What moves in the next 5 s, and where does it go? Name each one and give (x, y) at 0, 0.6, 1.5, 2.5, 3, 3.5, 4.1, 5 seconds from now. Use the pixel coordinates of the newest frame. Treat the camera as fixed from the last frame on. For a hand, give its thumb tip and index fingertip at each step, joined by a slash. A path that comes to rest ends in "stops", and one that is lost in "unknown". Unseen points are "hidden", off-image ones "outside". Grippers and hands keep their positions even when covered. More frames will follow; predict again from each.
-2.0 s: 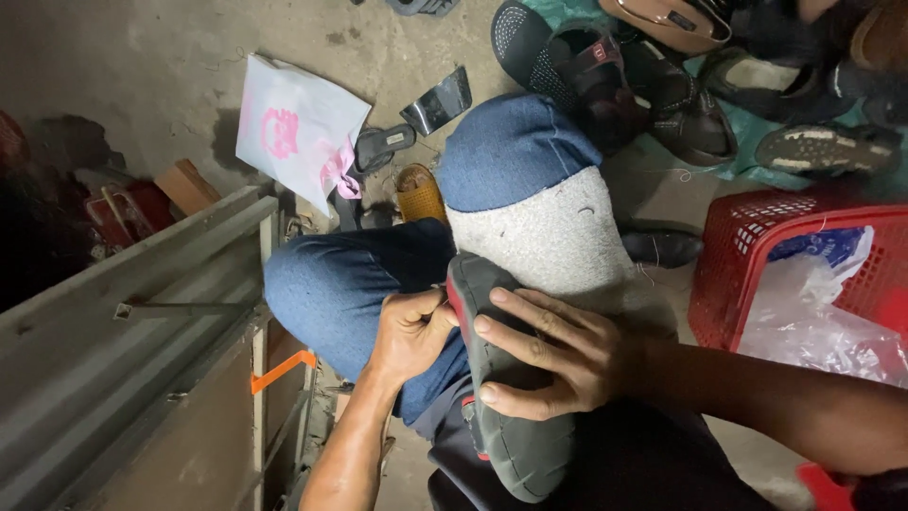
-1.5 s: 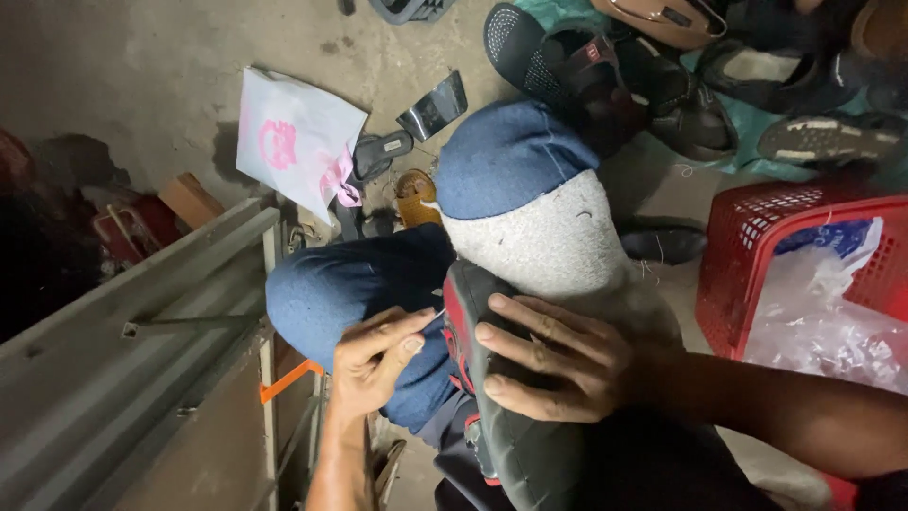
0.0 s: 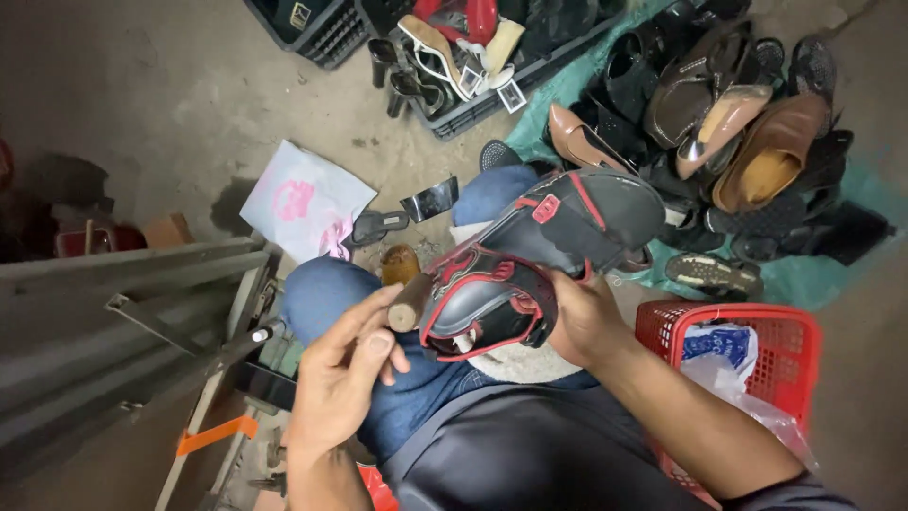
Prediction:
black and red sandal: (536, 255) (444, 339) (436, 347) (444, 352) (390, 354) (439, 351) (454, 345) (462, 351)
wooden-handled awl: (411, 302) (374, 304) (381, 303) (389, 312) (334, 313) (379, 317) (393, 305) (403, 313)
clear plastic bag: (745, 405) (745, 405) (745, 405) (799, 473) (815, 474) (805, 458) stops
white and blue plastic bag: (719, 345) (719, 345) (719, 345) (745, 362) (762, 359) (726, 361) stops
left hand: (385, 334)/(395, 290) (367, 325)/(365, 301) (376, 313)/(372, 303) (404, 332)/(384, 323) (346, 329)/(334, 322) (390, 318)/(374, 312) (390, 316)/(387, 303) (399, 324)/(396, 315)
right hand: (533, 259)/(513, 247) (442, 341)/(443, 283) (738, 351)/(733, 335) (695, 378)/(703, 383) (699, 362)/(707, 361) (688, 349)/(703, 335) (695, 325)/(712, 327) (673, 338)/(683, 351)

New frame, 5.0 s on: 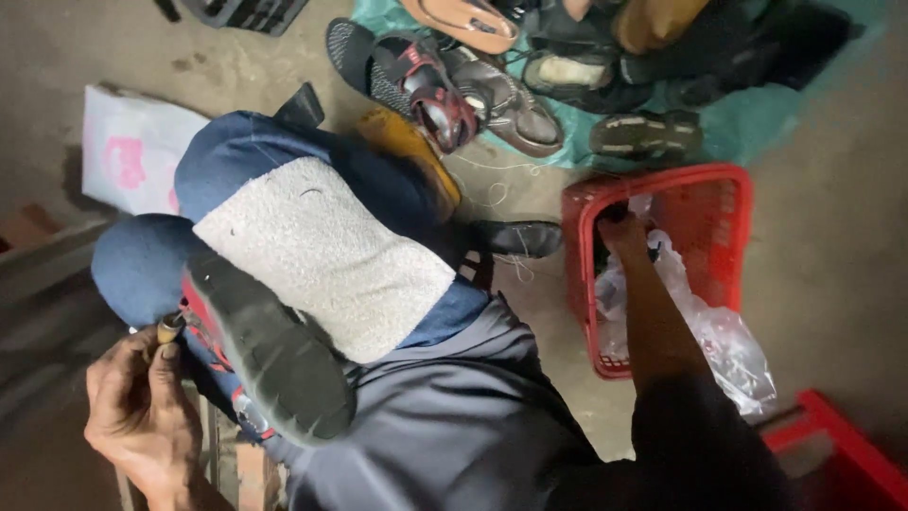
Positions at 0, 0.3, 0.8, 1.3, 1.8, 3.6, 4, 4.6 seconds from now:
black and red sandal: (267, 351) (252, 346) (219, 347) stops
wooden-handled awl: (169, 329) (159, 324) (138, 329) (115, 334) stops
black thread spool: hidden (679, 225) (300, 251) outside outside (677, 265) hidden hidden
left hand: (165, 345)/(154, 338) (153, 339)/(140, 331) (58, 401)/(56, 379) outside/(95, 452) (2, 459)/(33, 436) unknown
right hand: (600, 218)/(614, 229) (669, 209)/(683, 203) (293, 211)/(250, 206) outside outside (693, 257)/(727, 240) (398, 304)/(389, 287) (584, 133)/(595, 111)

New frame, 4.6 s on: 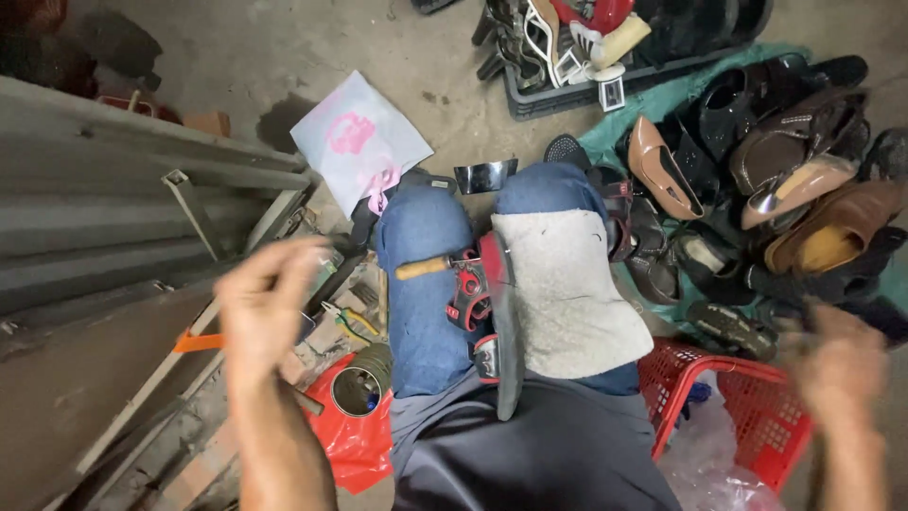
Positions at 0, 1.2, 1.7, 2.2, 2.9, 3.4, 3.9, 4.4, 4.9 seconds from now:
black and red sandal: (490, 319) (490, 319) (490, 319) (499, 315) (500, 317) (497, 312) (494, 313) (502, 300) (492, 236)
wooden-handled awl: (427, 267) (427, 267) (444, 252) (458, 262) (457, 264) (315, 307) (439, 292) (374, 320) (376, 293)
length of black thread: hidden (495, 295) hidden hidden hidden (433, 274) (429, 281) (424, 291) (403, 292)
left hand: (321, 256)/(326, 244) (472, 288)/(476, 291) (458, 259)/(465, 250) (483, 264)/(473, 268) (482, 268)/(463, 268) (366, 307)/(336, 324) (456, 286)/(452, 261) (389, 322)/(405, 326) (329, 285)/(339, 299)
right hand: (790, 313)/(799, 303) (527, 303)/(508, 299) (578, 252)/(562, 244) (531, 265)/(517, 250) (539, 270)/(479, 244) (540, 268)/(480, 238) (588, 370)/(606, 387) (522, 368)/(537, 285) (539, 283)/(528, 201)

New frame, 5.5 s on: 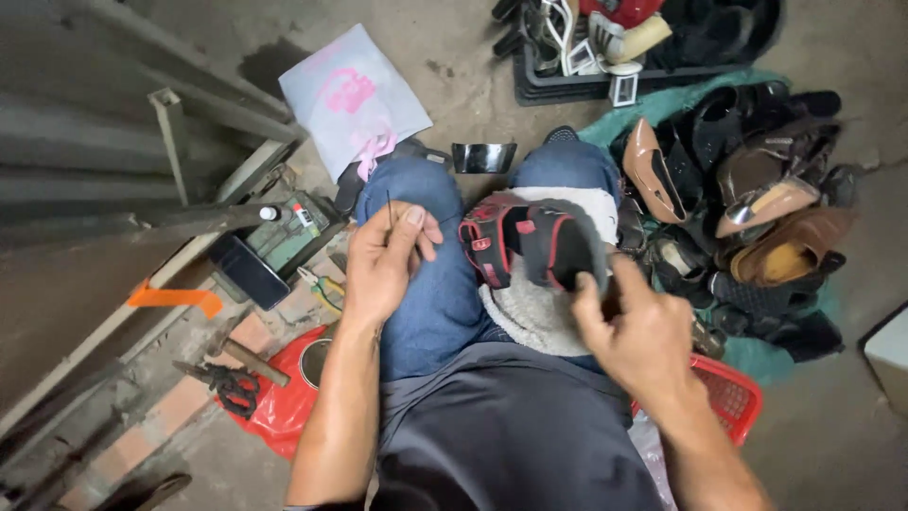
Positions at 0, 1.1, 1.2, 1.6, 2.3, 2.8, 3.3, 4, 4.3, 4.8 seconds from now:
black and red sandal: (536, 244) (506, 280) (506, 280) (506, 280) (553, 258) (556, 266) (562, 265) (641, 285) stops
wooden-handled awl: (390, 227) (156, 445) (157, 433) (155, 453) (362, 332) (473, 267) (432, 280) (512, 266) (540, 262) (557, 264)
length of black thread: hidden (447, 246) (448, 245) (438, 244) (440, 239) (448, 246) (461, 257) (440, 237) stops
left hand: (415, 210)/(434, 231) (36, 440)/(72, 439) (42, 425)/(77, 430) (25, 451)/(71, 454) (236, 398)/(224, 390) (468, 274)/(476, 254) (431, 282)/(448, 265) (488, 296)/(499, 268) (536, 281)/(554, 259) (554, 296)/(574, 267)
right hand: (579, 287)/(596, 271) (736, 330)/(736, 344) (789, 348)/(790, 368) (594, 378)/(632, 290) (598, 292)/(608, 304) (604, 298)/(618, 318) (620, 258)/(624, 295) (726, 284)/(720, 324) (735, 284)/(736, 321) (736, 281)/(740, 312)

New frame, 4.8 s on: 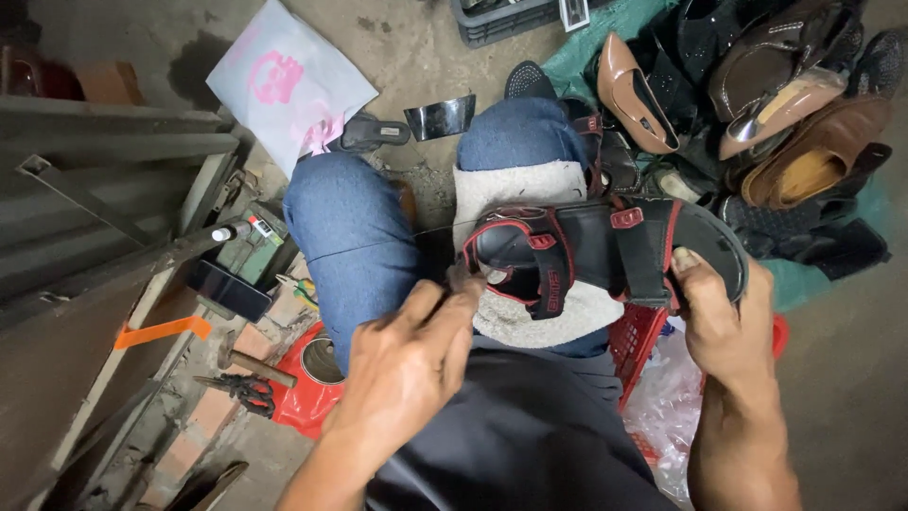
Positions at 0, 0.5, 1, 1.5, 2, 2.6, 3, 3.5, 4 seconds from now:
black and red sandal: (602, 255) (601, 255) (602, 256) (480, 334) (488, 314) (477, 308) (471, 323) (459, 321) (457, 324)
left hand: (458, 315)/(477, 278) (469, 298)/(483, 257) (466, 287)/(485, 253) (434, 271)/(442, 262) (468, 246)/(477, 240) (466, 237)/(464, 240) (449, 276)/(448, 275) (456, 238)/(459, 233) (455, 249)/(452, 244)
right hand: (683, 258)/(691, 294) (688, 248)/(706, 290) (667, 270)/(647, 274) (564, 407)/(539, 281) (637, 379)/(554, 266) (635, 362)/(532, 266) (564, 376)/(501, 279) (552, 313)/(495, 278) (545, 379)/(485, 277)

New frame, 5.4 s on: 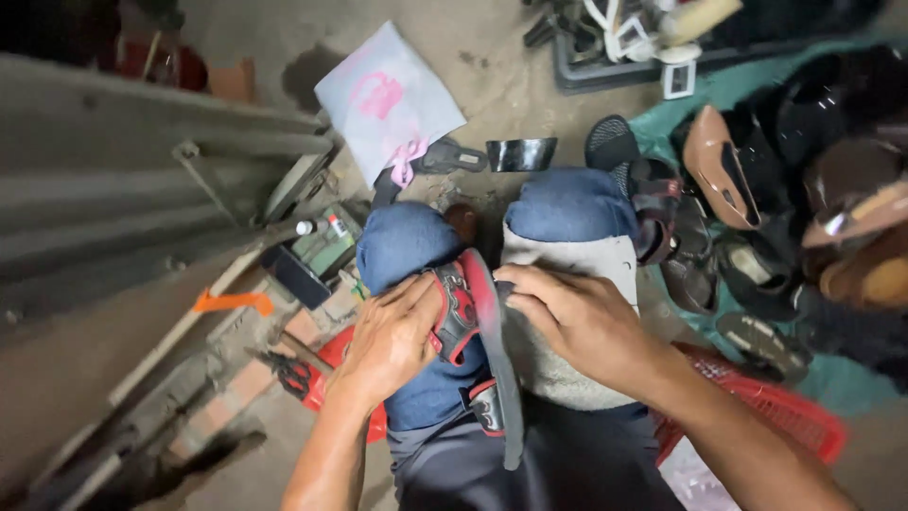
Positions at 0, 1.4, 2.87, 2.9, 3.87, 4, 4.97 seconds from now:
black and red sandal: (482, 352) (474, 338) (467, 339) (465, 338) (463, 343) (463, 343) (552, 339)
wooden-handled awl: hidden hidden (367, 336) (365, 337) (359, 330) (369, 326) (376, 370)
length of black thread: hidden hidden (410, 309) (409, 309) (392, 299) (419, 300) (431, 316)
left hand: (431, 317)/(426, 324) (435, 298)/(437, 288) (394, 332)/(358, 356) (393, 333)/(358, 356) (386, 313)/(374, 345) (399, 312)/(379, 341) (405, 350)/(403, 367)
right hand: (515, 294)/(496, 261) (506, 298)/(520, 296) (498, 324)/(465, 281) (493, 328)/(465, 272) (666, 355)/(645, 398) (695, 328)/(673, 335) (642, 373)/(627, 347)

